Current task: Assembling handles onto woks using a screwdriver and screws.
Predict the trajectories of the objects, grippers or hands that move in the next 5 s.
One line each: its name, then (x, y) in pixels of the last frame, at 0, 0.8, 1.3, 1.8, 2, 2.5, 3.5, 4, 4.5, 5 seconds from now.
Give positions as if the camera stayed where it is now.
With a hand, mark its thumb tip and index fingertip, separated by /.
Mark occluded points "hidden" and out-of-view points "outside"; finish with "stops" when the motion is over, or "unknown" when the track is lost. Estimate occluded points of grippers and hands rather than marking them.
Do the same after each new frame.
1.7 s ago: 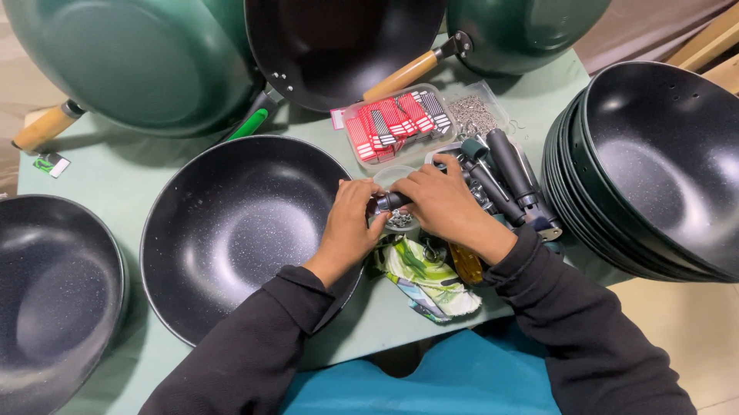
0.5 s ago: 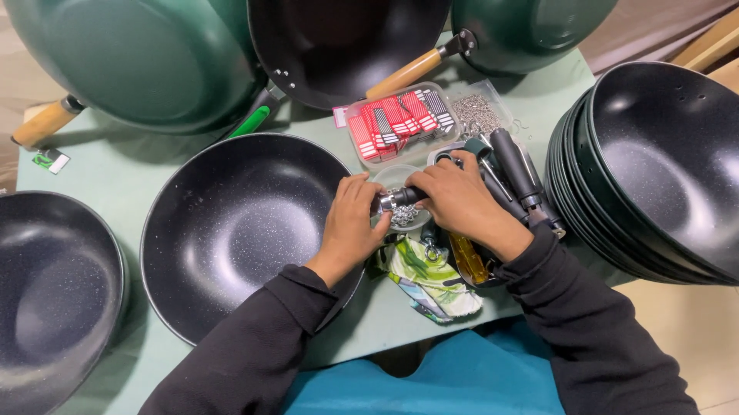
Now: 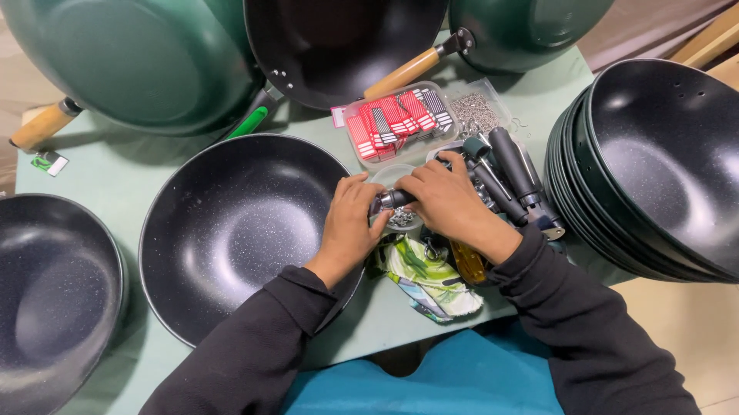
black speckled wok: (249, 235) (251, 236) (250, 240) (250, 242) (249, 241) (246, 242) (246, 244) (249, 245) (247, 247) (242, 256)
black tubular handle grip: (408, 196) (408, 195) (415, 193) (418, 192) (429, 191) stops
long metal eye bolt: hidden hidden hidden hidden hidden hidden hidden (505, 146) (527, 120) (438, 145)
left hand: (389, 212)/(382, 194) (392, 214)/(387, 188) (394, 214)/(388, 191) (395, 213)/(387, 192) (395, 213)/(389, 192) (395, 212)/(389, 190) (390, 228)/(387, 196) (389, 230)/(385, 197) (390, 226)/(385, 192) (412, 232)/(395, 185)
right hand: (405, 210)/(408, 189) (403, 210)/(407, 190) (419, 208)/(419, 185) (422, 201)/(423, 180) (449, 163)/(450, 153) (481, 213)/(489, 206) (492, 202)/(497, 202) (507, 180)/(510, 184) (513, 160)/(516, 162) (427, 185)/(422, 180)

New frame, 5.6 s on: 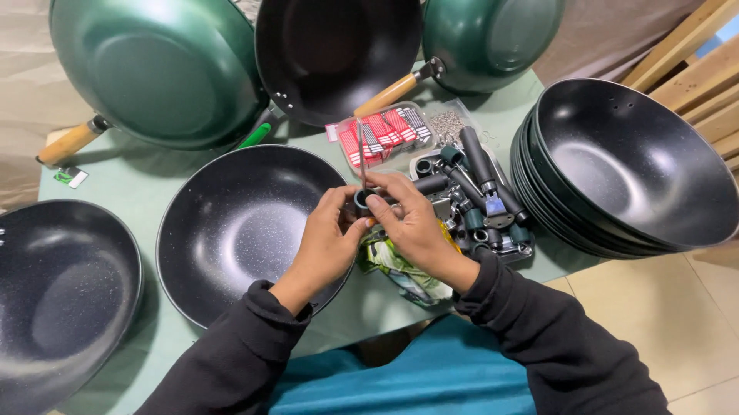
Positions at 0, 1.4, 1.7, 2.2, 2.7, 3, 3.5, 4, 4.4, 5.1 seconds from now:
dark green handle end cap: (365, 202) (254, 170) (215, 162) (215, 170) (234, 170) (272, 180) (331, 204) (307, 195) (316, 200) (280, 187)
long metal eye bolt: (361, 159) (308, 206) (303, 201) (313, 186) (303, 203) (312, 202) (302, 193) (352, 191) (356, 195) (330, 210)
left hand: (368, 220)/(363, 192) (257, 178)/(243, 149) (220, 170)/(195, 142) (195, 175)/(221, 152) (235, 176)/(228, 152) (289, 189)/(267, 158) (324, 205)/(321, 186) (294, 191)/(288, 183) (300, 195)/(318, 191) (282, 192)/(273, 162)
right hand: (366, 196)/(359, 174) (344, 236)/(331, 236) (350, 231)/(338, 233) (346, 225)/(332, 222) (347, 224)/(336, 226) (348, 223)/(338, 223) (356, 211)/(347, 206) (378, 188)/(376, 174) (378, 196)/(376, 181) (354, 227)/(344, 222)

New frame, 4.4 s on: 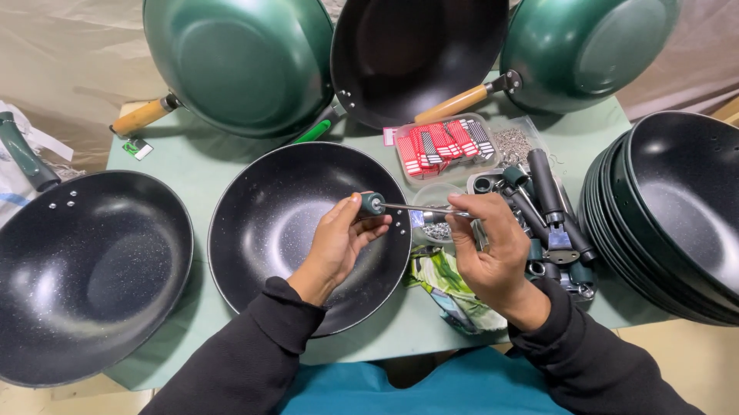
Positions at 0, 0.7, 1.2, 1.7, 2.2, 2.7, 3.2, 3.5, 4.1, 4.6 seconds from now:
dark green handle end cap: (371, 204) (350, 192) (363, 203) (332, 182) (367, 201) (393, 226) (410, 236) (421, 234) (449, 222) (445, 228)
long metal eye bolt: (425, 210) (384, 217) (393, 225) (375, 215) (355, 198) (359, 196) (379, 211) (382, 211) (403, 212) (405, 216)
left hand: (357, 197)/(373, 194) (352, 197)/(345, 164) (364, 216)/(353, 175) (337, 188)/(315, 153) (381, 210)/(364, 182) (371, 200)/(378, 200) (394, 215)/(399, 216) (384, 208)/(394, 209) (371, 198)/(375, 197) (380, 202)/(388, 202)
right hand: (448, 214)/(450, 198) (406, 238)/(397, 231) (415, 239)/(405, 213) (405, 242)/(401, 234) (407, 232)/(403, 225) (406, 238)/(403, 229) (396, 247)/(397, 214) (408, 243)/(404, 214) (436, 235)/(437, 198) (431, 237)/(430, 208)

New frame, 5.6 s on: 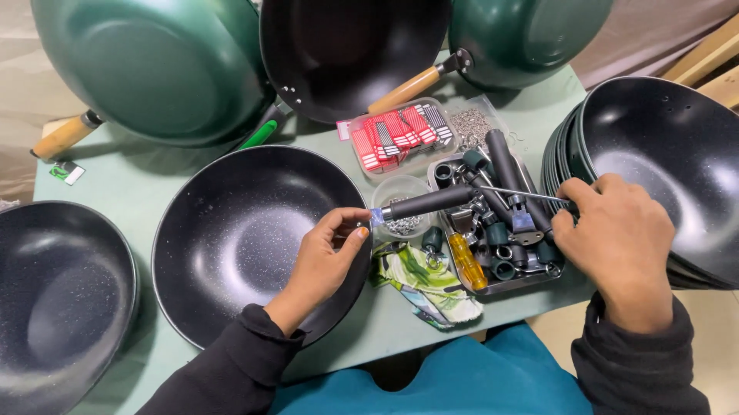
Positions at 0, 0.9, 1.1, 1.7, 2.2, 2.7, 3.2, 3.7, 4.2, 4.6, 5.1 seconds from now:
dark green handle end cap: (574, 209) hidden hidden hidden (500, 183) (475, 186) (475, 186) (472, 187) (473, 189) stops
long metal eye bolt: (528, 195) (516, 196) (515, 194) (515, 192) (479, 187) hidden hidden hidden hidden (497, 190) (499, 191)
left hand: (363, 231)/(370, 219) (365, 233)/(373, 222) (369, 233)/(377, 218) (407, 222)/(407, 195) (400, 221)/(394, 198) (398, 219)/(393, 199) stops
right hand: (570, 212)/(564, 197) (554, 208)/(550, 196) (555, 204)/(548, 189) (558, 199)/(548, 185) (500, 193)/(495, 183) (468, 203)/(461, 177) (462, 204)/(457, 177) (459, 202)/(457, 178) (465, 204)/(464, 180) (465, 205)/(469, 182) (470, 203)/(471, 184)

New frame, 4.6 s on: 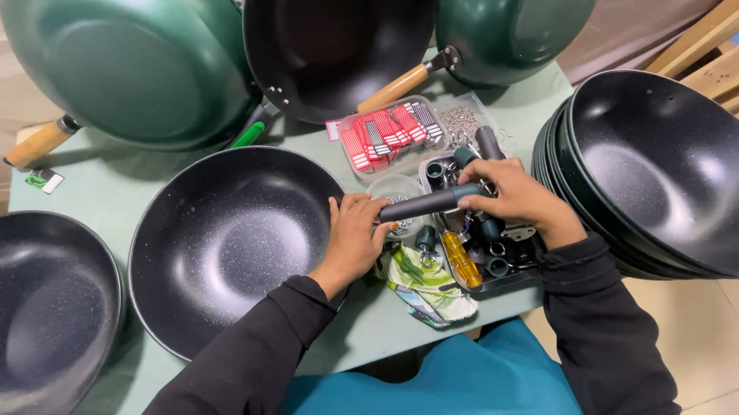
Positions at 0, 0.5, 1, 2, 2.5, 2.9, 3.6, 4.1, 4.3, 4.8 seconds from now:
left hand: (391, 225)/(386, 206) (391, 224)/(385, 205) (390, 224)/(385, 206) (390, 226)/(384, 207) (391, 225)/(385, 206) (390, 225)/(384, 206) (391, 223)/(384, 206) (389, 224)/(382, 207) (388, 228)/(382, 208) (453, 225)/(441, 180)
right hand: (457, 205)/(460, 181) (462, 202)/(463, 183) (470, 184)/(469, 191) (469, 205)/(467, 172) (467, 200)/(469, 176) (484, 207)/(479, 162) (467, 195)/(467, 176) (465, 200)/(466, 174) (466, 182)/(467, 190) (467, 183)/(468, 192)

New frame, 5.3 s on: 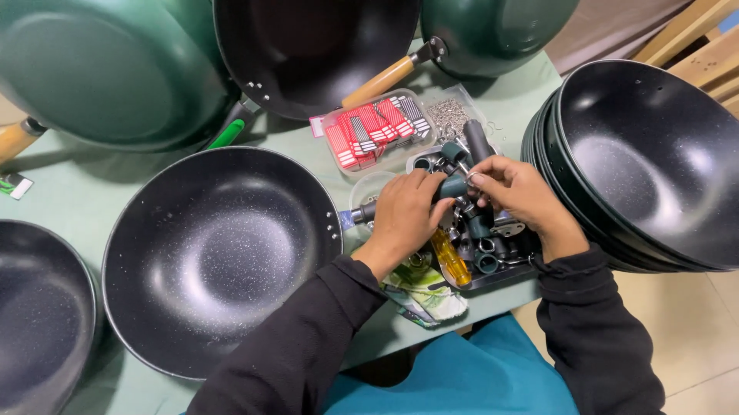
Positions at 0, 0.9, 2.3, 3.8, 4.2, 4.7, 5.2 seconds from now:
left hand: (451, 201)/(442, 179) (439, 211)/(430, 171) (359, 223)/(353, 208) stops
right hand: (473, 178)/(468, 174) (474, 170)/(465, 169) (474, 167)/(465, 167) (466, 166)/(462, 167) (465, 167)/(459, 166) (470, 165)/(460, 171) (471, 173)/(457, 160)

